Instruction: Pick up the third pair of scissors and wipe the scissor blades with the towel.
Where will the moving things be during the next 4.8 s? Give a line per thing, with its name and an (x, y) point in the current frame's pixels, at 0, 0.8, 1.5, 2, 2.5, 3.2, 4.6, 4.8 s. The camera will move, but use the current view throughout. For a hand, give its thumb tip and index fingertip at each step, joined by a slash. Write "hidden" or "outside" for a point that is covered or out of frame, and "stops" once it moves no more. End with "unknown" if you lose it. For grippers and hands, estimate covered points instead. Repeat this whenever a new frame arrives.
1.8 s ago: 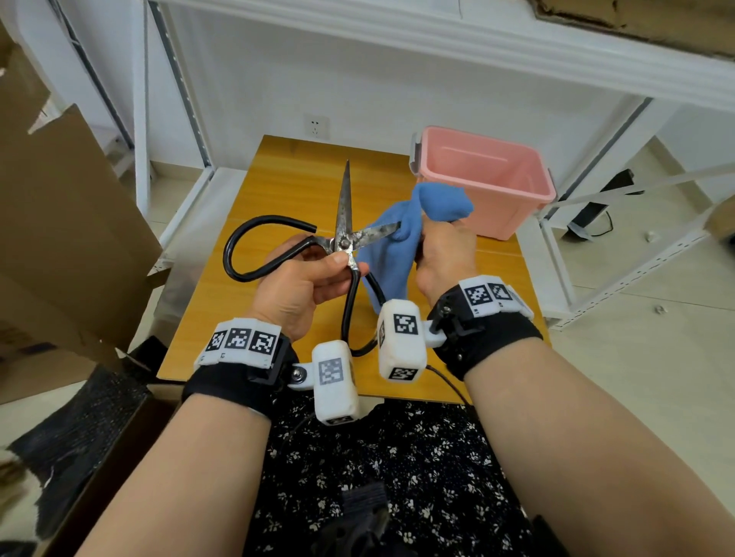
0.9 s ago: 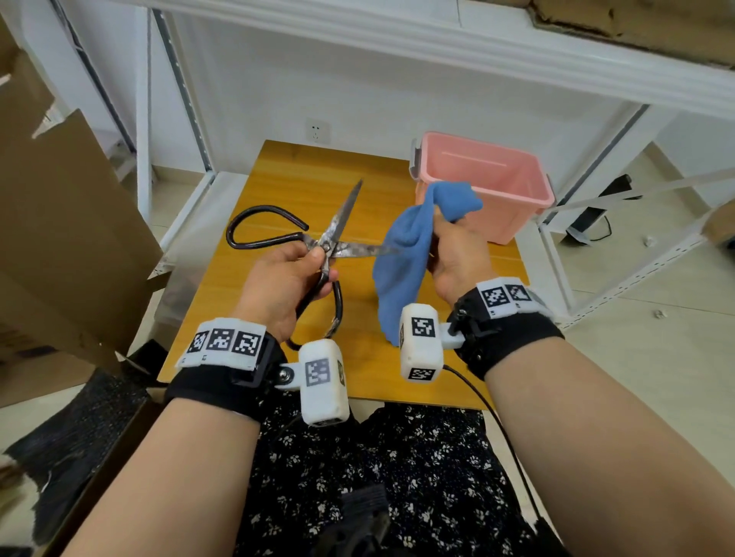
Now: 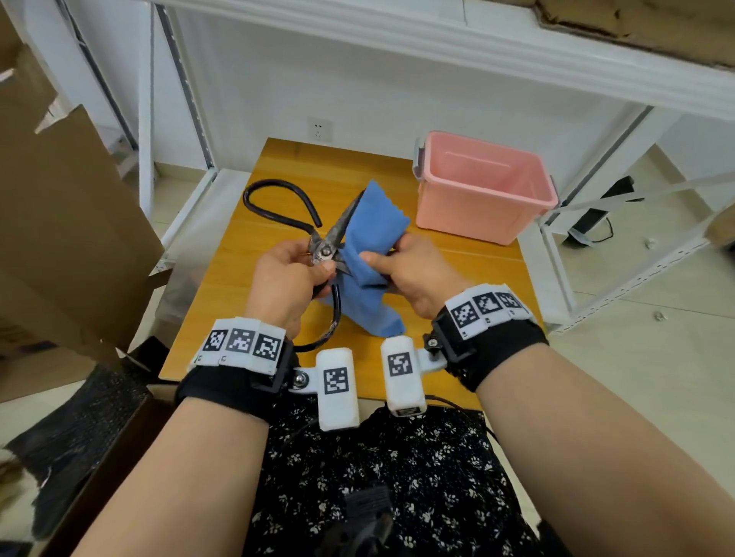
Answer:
black-handled metal scissors: (325, 251) (335, 249) (347, 248) (367, 266) (361, 266) (364, 261) (329, 249) (340, 253)
blue towel: (371, 250) (357, 237) (368, 232) (388, 245) (376, 232) (389, 228) (385, 257) (372, 262)
left hand: (330, 263)/(323, 246) (350, 278)/(349, 259) (360, 276)/(361, 258) (372, 281)/(364, 268) (368, 279)/(359, 267) (364, 280)/(361, 263) (341, 271)/(335, 252) (349, 273)/(349, 247)
right hand: (359, 256)/(362, 243) (352, 254)/(349, 246) (360, 252)/(358, 246) (380, 223)/(385, 260) (363, 228)/(367, 255) (378, 230)/(376, 233) (379, 246)/(375, 245) (356, 264)/(354, 264)

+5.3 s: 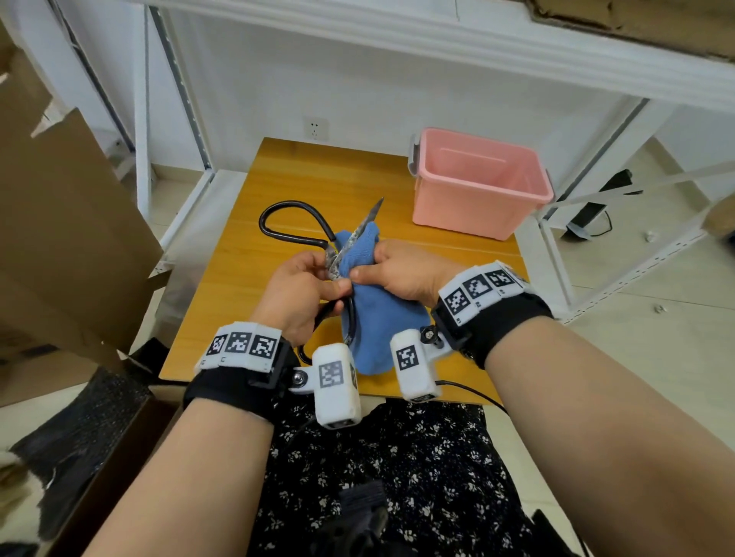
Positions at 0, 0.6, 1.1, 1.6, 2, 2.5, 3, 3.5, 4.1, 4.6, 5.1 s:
black-handled metal scissors: (333, 263) (326, 255) (317, 246) (289, 230) (319, 216) (332, 230) (337, 237) (341, 240) (343, 245) (352, 234) (338, 234)
blue towel: (374, 306) (380, 303) (388, 299) (396, 288) (362, 269) (350, 269) (352, 273) (358, 275) (364, 285) (383, 255) (427, 202)
left hand: (347, 289)/(343, 270) (331, 276)/(324, 257) (316, 276)/(314, 248) (292, 259)/(286, 234) (298, 222)/(309, 209) (297, 234)/(317, 226) (311, 245)/(325, 235) (317, 241)/(318, 216) (320, 245)/(327, 217) (371, 239)/(369, 245) (348, 247)/(346, 240)
right hand: (343, 275)/(347, 282) (357, 270)/(364, 282) (376, 264)/(373, 271) (389, 246)/(389, 258) (374, 228)/(362, 231) (362, 237)/(350, 234) (364, 242)/(353, 237) (369, 250)/(359, 245) (366, 263)/(357, 255) (372, 261)/(365, 247) (415, 211)/(428, 186)

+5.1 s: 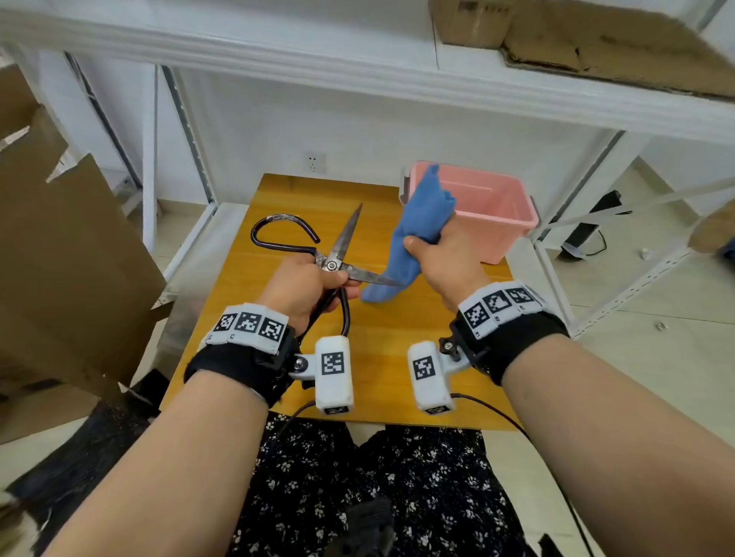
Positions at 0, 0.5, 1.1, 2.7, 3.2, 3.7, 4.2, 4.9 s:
black-handled metal scissors: (332, 265) (341, 276) (367, 277) (337, 254) (342, 250) (343, 253) (334, 234) (359, 208)
blue towel: (416, 232) (362, 241) (373, 236) hidden (382, 224) (369, 292) (436, 296) (414, 324)
left hand: (341, 277)/(339, 270) (369, 286)/(374, 271) (380, 291)/(383, 273) (346, 265)/(344, 255) (353, 262)/(355, 251) (333, 280)/(344, 275) (330, 249)/(336, 242) (361, 225)/(364, 216)
right hand: (404, 241)/(416, 217) (348, 267)/(357, 260) (381, 236)/(385, 260) unknown

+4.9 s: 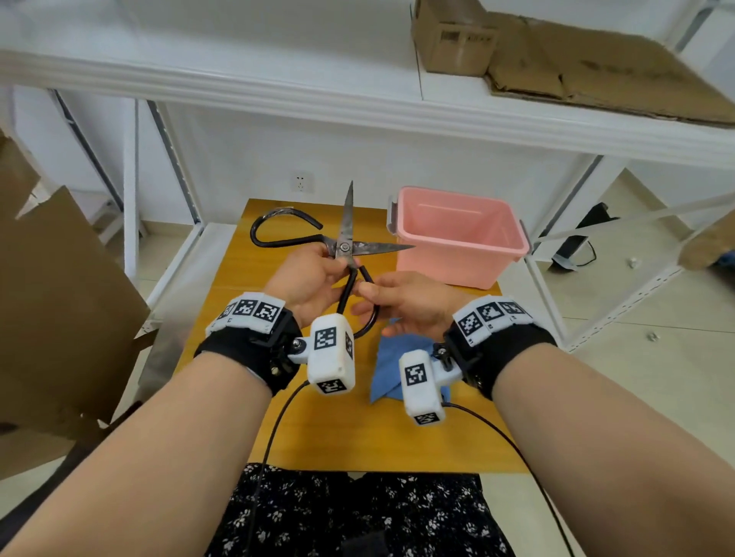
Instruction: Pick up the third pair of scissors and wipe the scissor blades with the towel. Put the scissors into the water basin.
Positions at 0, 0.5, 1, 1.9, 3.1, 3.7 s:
black-handled metal scissors: (345, 247) (369, 263) (366, 258) (393, 217) (451, 233) (443, 246)
left hand: (347, 264)/(349, 255) (306, 224)/(315, 225) (305, 265)/(319, 282) (375, 273)/(380, 275) (410, 229)/(395, 197) (408, 226)/(397, 199)
right hand: (356, 288)/(356, 299) (398, 278)/(396, 295) (394, 268)/(399, 291) (370, 274)/(400, 268) (477, 243)/(483, 235) (468, 255)/(472, 250)

